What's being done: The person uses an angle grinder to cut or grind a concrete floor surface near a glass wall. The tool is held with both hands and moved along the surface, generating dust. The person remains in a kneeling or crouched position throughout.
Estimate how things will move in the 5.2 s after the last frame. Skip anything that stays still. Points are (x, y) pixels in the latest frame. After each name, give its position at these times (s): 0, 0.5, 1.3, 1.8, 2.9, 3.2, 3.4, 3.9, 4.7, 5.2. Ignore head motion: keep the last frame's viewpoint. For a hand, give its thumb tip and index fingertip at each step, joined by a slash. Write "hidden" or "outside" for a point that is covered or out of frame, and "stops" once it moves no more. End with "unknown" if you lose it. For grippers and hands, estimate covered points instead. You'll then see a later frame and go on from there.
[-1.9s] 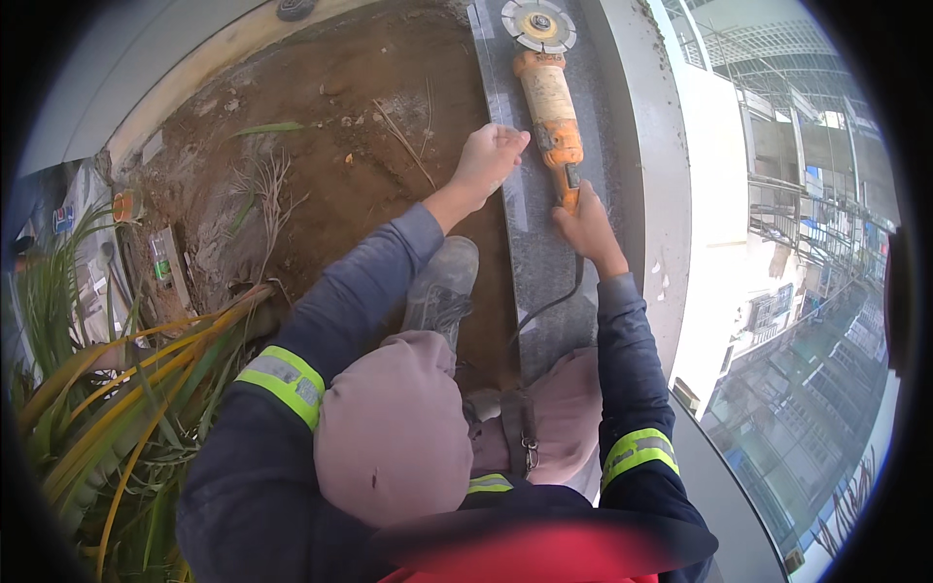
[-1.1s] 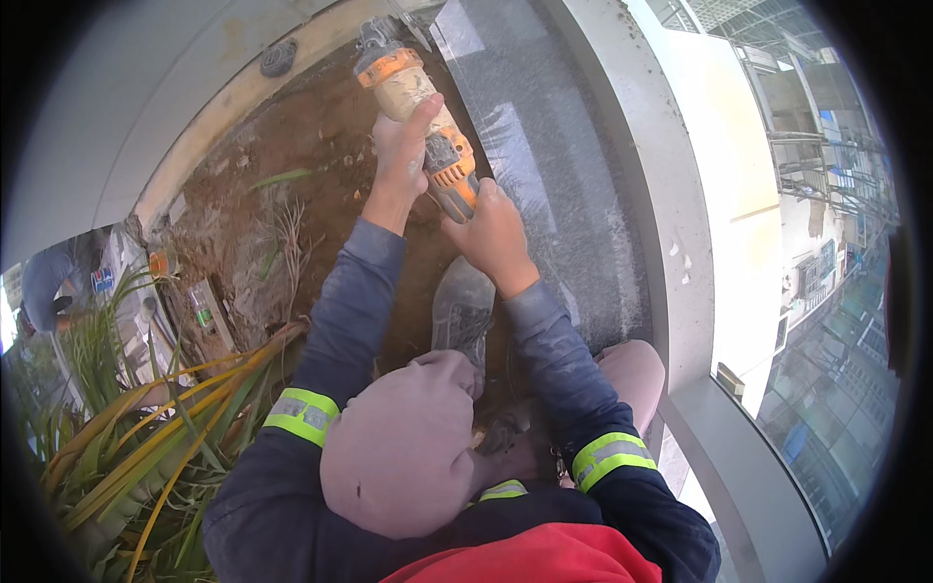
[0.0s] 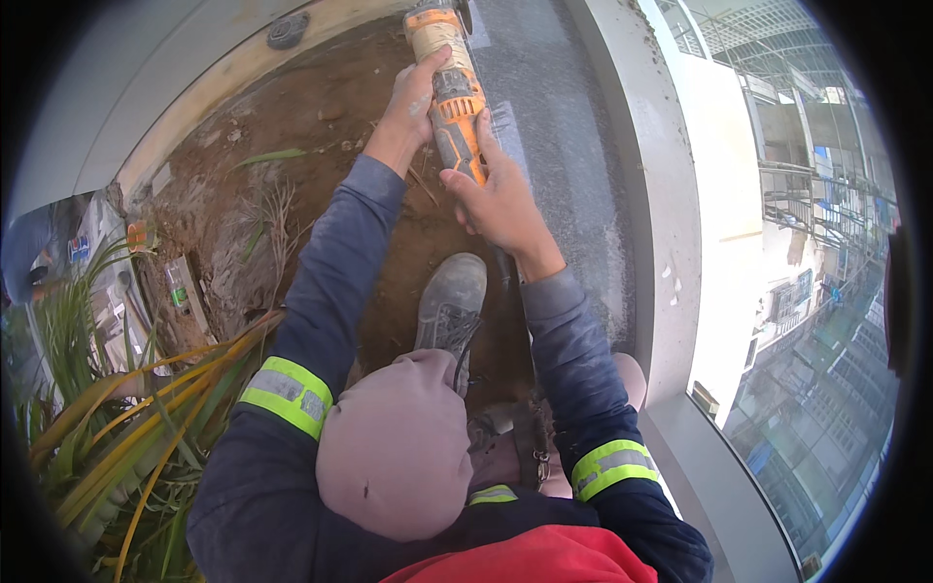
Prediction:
right hand: (445, 176)/(490, 117) (440, 173)/(477, 147) (443, 177)/(486, 135) (439, 171)/(475, 150) (447, 171)/(479, 124) (438, 169)/(479, 123) (438, 169)/(478, 124) (439, 149)/(459, 119) (436, 159)/(456, 120) (434, 153)/(443, 117)

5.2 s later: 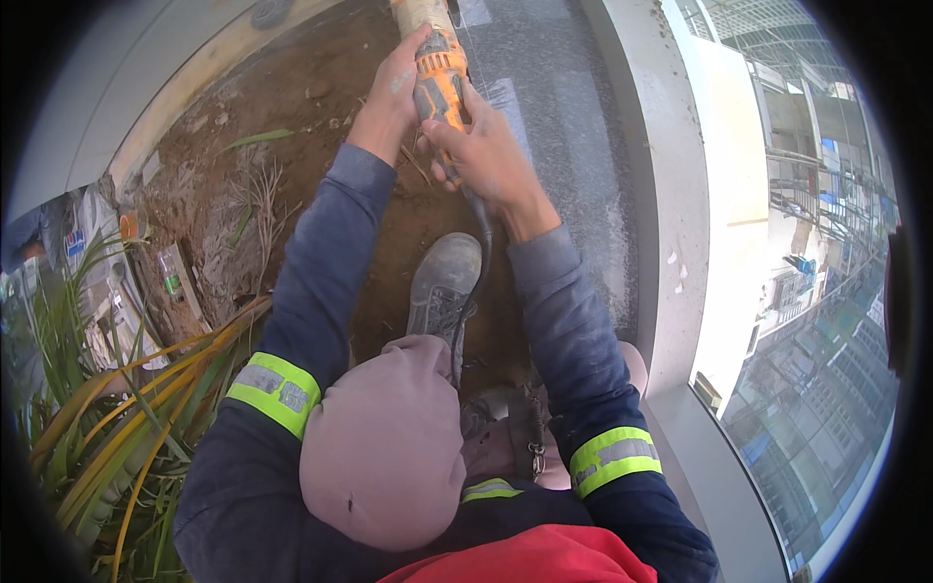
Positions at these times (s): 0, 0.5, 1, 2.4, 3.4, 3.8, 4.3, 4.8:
orange corded angle grinder: (437, 50) (440, 62) (442, 55) (438, 52) (446, 69) (444, 68) (439, 52) (440, 76)
left hand: (423, 30)/(446, 41) (420, 40)/(449, 54) (425, 35)/(443, 45) (456, 20)/(465, 30) (450, 45)/(461, 60) (447, 43)/(457, 58) (436, 30)/(447, 41) (439, 50)/(450, 63)
right hand: (421, 127)/(433, 89) (428, 146)/(448, 100) (427, 133)/(445, 93) (440, 115)/(438, 86) (442, 157)/(464, 112) (440, 154)/(464, 106) (431, 129)/(446, 90) (439, 168)/(469, 120)

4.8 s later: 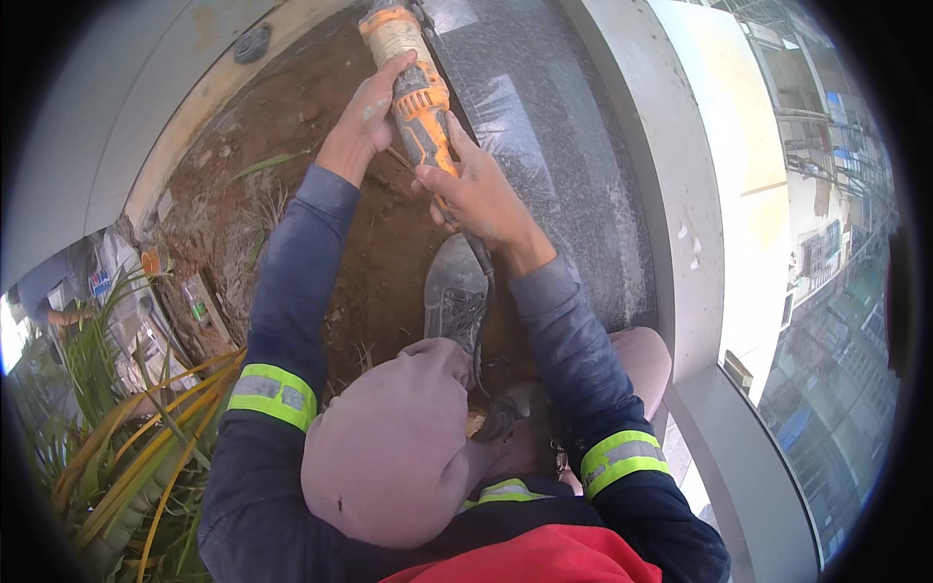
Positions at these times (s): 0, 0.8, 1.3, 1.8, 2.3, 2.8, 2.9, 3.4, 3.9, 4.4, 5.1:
orange corded angle grinder: (413, 82) (412, 69) (407, 60) (415, 79) (416, 84) (416, 78) (418, 86) (420, 92) (415, 71) (420, 97) (420, 87)
left hand: (409, 56)/(425, 66) (408, 45)/(424, 53) (400, 34)/(419, 48) (411, 56)/(426, 64) (410, 59)/(428, 72) (410, 55)/(425, 64) (412, 61)/(428, 72) (412, 65)/(430, 79) (409, 48)/(422, 56) (416, 73)/(431, 84) (411, 60)/(428, 73)
right hand: (419, 172)/(448, 119) (414, 149)/(427, 107) (408, 135)/(433, 94) (417, 170)/(445, 116) (422, 174)/(451, 120) (420, 164)/(443, 111) (423, 178)/(448, 123) (426, 185)/(454, 130) (416, 152)/(435, 106) (428, 195)/(457, 139) (427, 173)/(449, 120)

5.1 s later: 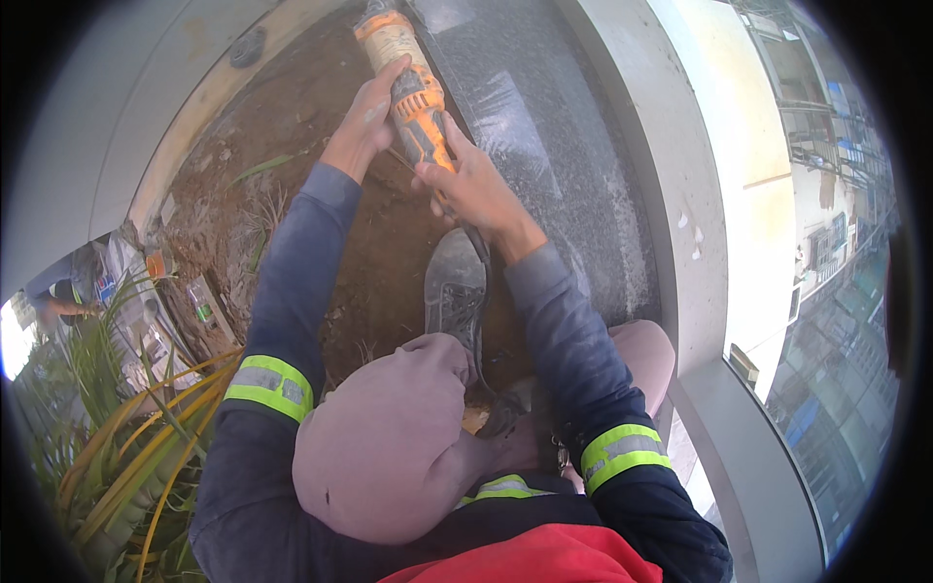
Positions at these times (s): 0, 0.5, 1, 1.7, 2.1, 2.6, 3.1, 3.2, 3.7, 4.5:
orange corded angle grinder: (411, 85) (409, 78) (417, 105) (413, 88) (410, 79) (419, 110) (419, 99) (418, 92) (419, 109) (421, 103)
left hand: (402, 59)/(420, 71) (405, 56)/(419, 65) (413, 80)/(429, 90) (405, 62)/(424, 74) (403, 56)/(421, 67) (412, 82)/(431, 94) (411, 72)/(429, 83) (411, 67)/(428, 79) (416, 82)/(431, 91) (416, 77)/(430, 87)
right hand: (418, 169)/(441, 116) (415, 162)/(437, 109) (428, 201)/(458, 144) (420, 171)/(444, 121) (416, 162)/(439, 112) (429, 205)/(458, 150) (427, 185)/(452, 133) (426, 179)/(449, 127) (430, 201)/(458, 146) (429, 190)/(452, 137)

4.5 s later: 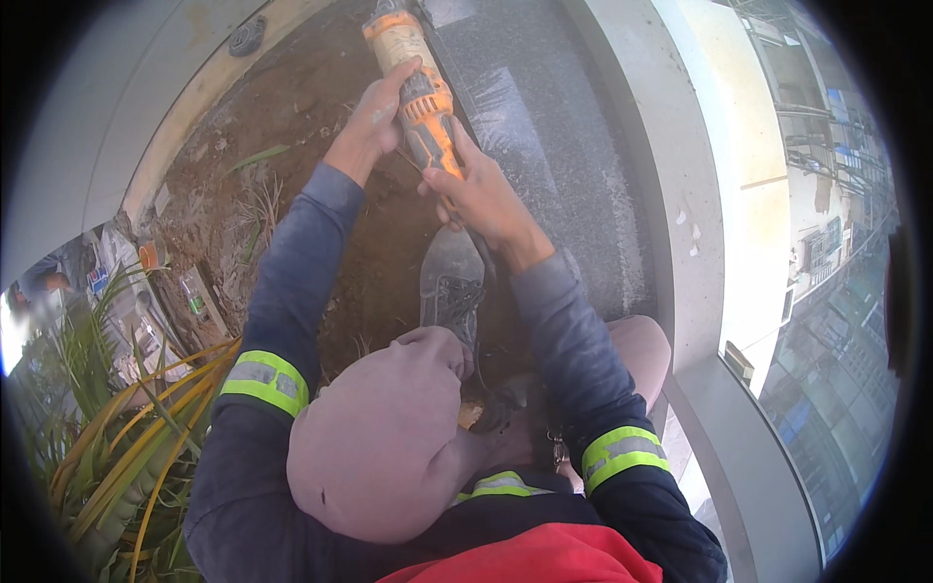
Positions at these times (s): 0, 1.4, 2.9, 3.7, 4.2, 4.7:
orange corded angle grinder: (420, 87) (424, 102) (428, 117) (431, 117) (432, 113) (430, 101)
left hand: (415, 62)/(429, 73) (419, 75)/(434, 85) (423, 87)/(438, 97) (426, 88)/(441, 96) (427, 86)/(442, 96) (427, 78)/(439, 88)
right hand: (427, 174)/(450, 122) (434, 195)/(458, 138) (439, 212)/(465, 155) (444, 213)/(467, 155) (442, 208)/(466, 154) (439, 193)/(461, 140)

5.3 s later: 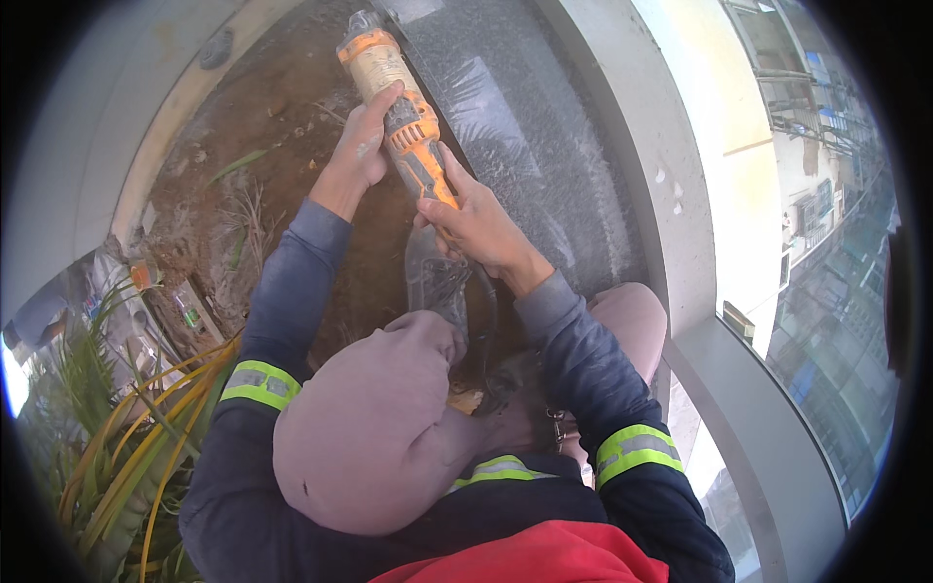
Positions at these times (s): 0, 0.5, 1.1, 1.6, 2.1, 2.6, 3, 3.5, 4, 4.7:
orange corded angle grinder: (404, 112) (399, 102) (407, 123) (401, 100) (410, 133) (404, 104) (415, 139) (407, 113) (418, 146) (411, 121)
left hand: (395, 87)/(412, 95) (392, 74)/(406, 84) (399, 94)/(415, 100) (393, 76)/(408, 84) (401, 104)/(418, 113) (397, 80)/(412, 90) (407, 108)/(424, 117) (399, 86)/(412, 95) (410, 115)/(428, 123) (406, 97)/(421, 105)
right hand: (419, 206)/(443, 149) (417, 194)/(438, 138) (423, 219)/(441, 158) (415, 191)/(434, 137) (427, 232)/(450, 171) (419, 196)/(443, 141) (434, 238)/(457, 176) (422, 204)/(443, 147) (436, 246)/(457, 184) (430, 217)/(450, 161)

